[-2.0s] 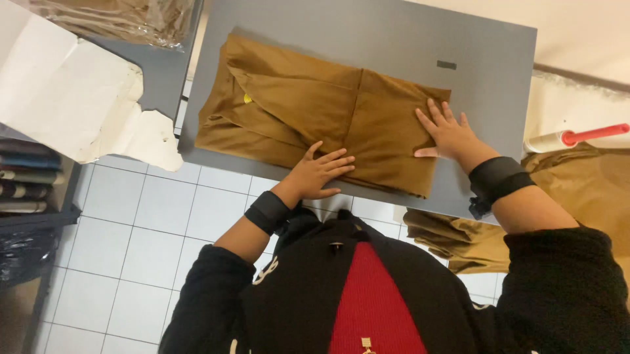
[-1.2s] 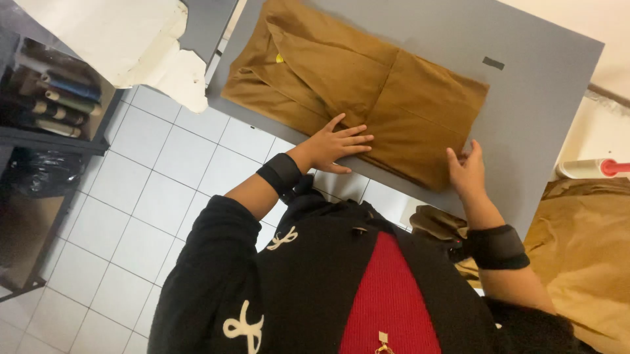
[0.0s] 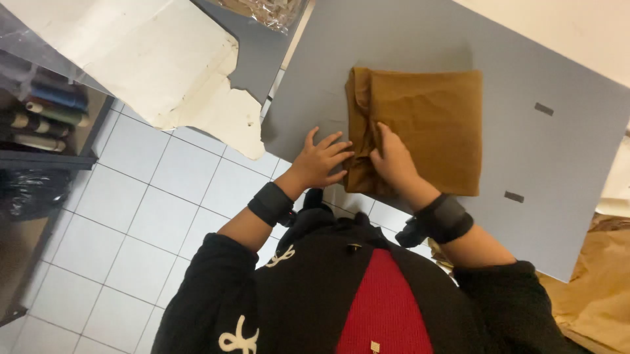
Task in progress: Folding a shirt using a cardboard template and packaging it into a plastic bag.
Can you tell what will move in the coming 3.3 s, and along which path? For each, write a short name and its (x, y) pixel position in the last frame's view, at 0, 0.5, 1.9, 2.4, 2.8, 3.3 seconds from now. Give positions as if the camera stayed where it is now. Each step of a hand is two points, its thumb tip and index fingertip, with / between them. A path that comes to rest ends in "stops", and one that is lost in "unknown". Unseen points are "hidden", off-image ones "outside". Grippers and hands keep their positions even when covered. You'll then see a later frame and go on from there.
brown T-shirt with green logo: (415, 132) (406, 133) (403, 134) (459, 153) (442, 151) (442, 158)
left hand: (343, 172)/(349, 154) (340, 174)/(345, 155) (326, 155)/(328, 144) (336, 154)/(333, 128) (367, 179)/(363, 163) (365, 186)/(356, 184)
right hand: (375, 150)/(382, 122) (348, 166)/(356, 136) (365, 187)/(355, 165) (582, 122)/(551, 104) (472, 202)/(469, 205) (466, 223)/(489, 207)

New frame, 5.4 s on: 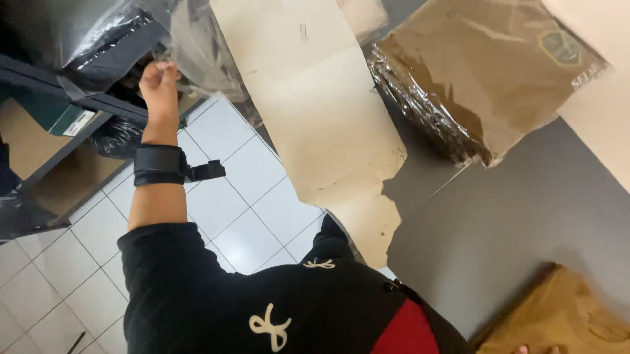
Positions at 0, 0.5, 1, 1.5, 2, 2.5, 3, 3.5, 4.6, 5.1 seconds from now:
brown T-shirt with green logo: hidden (547, 330) (554, 323) (557, 342) (552, 335) outside outside outside (527, 346) (531, 350)
clear plastic bag: (202, 54) (244, 109) (481, 199) (483, 226) (477, 247) (486, 235) (492, 231) (481, 254) stops
left hand: (173, 64)/(172, 70) (236, 70)/(229, 73) (436, 177)/(433, 179) (393, 214)/(385, 217) (395, 239)/(415, 227) (399, 242)/(420, 224) (403, 268)/(429, 259) (421, 309)/(466, 333) (511, 315)/(490, 289) (512, 319)/(498, 283)

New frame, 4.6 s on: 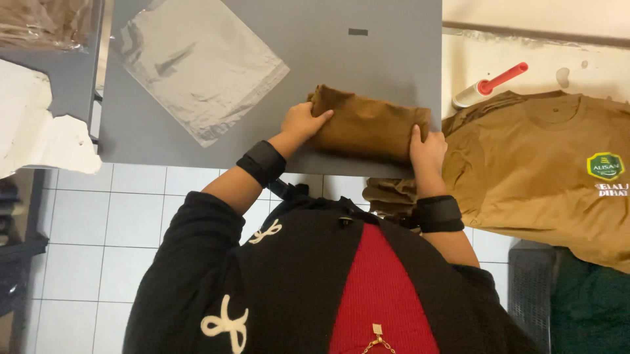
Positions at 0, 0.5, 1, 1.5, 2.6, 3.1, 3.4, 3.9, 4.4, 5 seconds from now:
brown T-shirt with green logo: (369, 126) (370, 125) (356, 153) (326, 167) (315, 165) (336, 150) (337, 136) (335, 99) (334, 111) (323, 95)
clear plastic bag: (200, 67) (200, 67) (200, 67) (167, 51) (228, 77) (234, 69) (227, 60) (231, 39) (253, 31) (249, 33)
left hand: (332, 113)/(315, 112) (341, 116)/(321, 105) (316, 158)/(323, 139) (208, 113)/(200, 97) (264, 113)/(261, 114) (282, 104)/(291, 92) (289, 92)/(295, 85) (303, 89)/(305, 77) (303, 84)/(305, 73) (298, 102)/(302, 94)
right hand: (415, 128)/(426, 129) (406, 133)/(410, 123) (358, 158)/(347, 136) (345, 167)/(335, 149) (326, 177)/(322, 156) (335, 155)/(341, 131) (332, 133)/(334, 110) (324, 95)/(329, 70) (310, 123)/(305, 116) (272, 103)/(253, 90)

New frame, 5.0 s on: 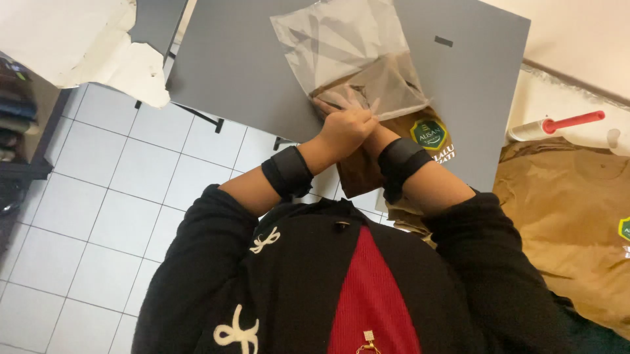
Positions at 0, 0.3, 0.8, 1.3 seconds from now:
brown T-shirt with green logo: (384, 120) (382, 122) (379, 138) (379, 150)
clear plastic bag: (349, 59) (342, 57) (341, 78) (328, 82)
left hand: (368, 127)/(374, 120) (364, 133)/(371, 123) (317, 142)/(321, 119) (318, 147)/(321, 149)
right hand: (331, 117)/(316, 101) (329, 120)/(312, 98) (328, 142)/(317, 119) (379, 128)/(389, 102)

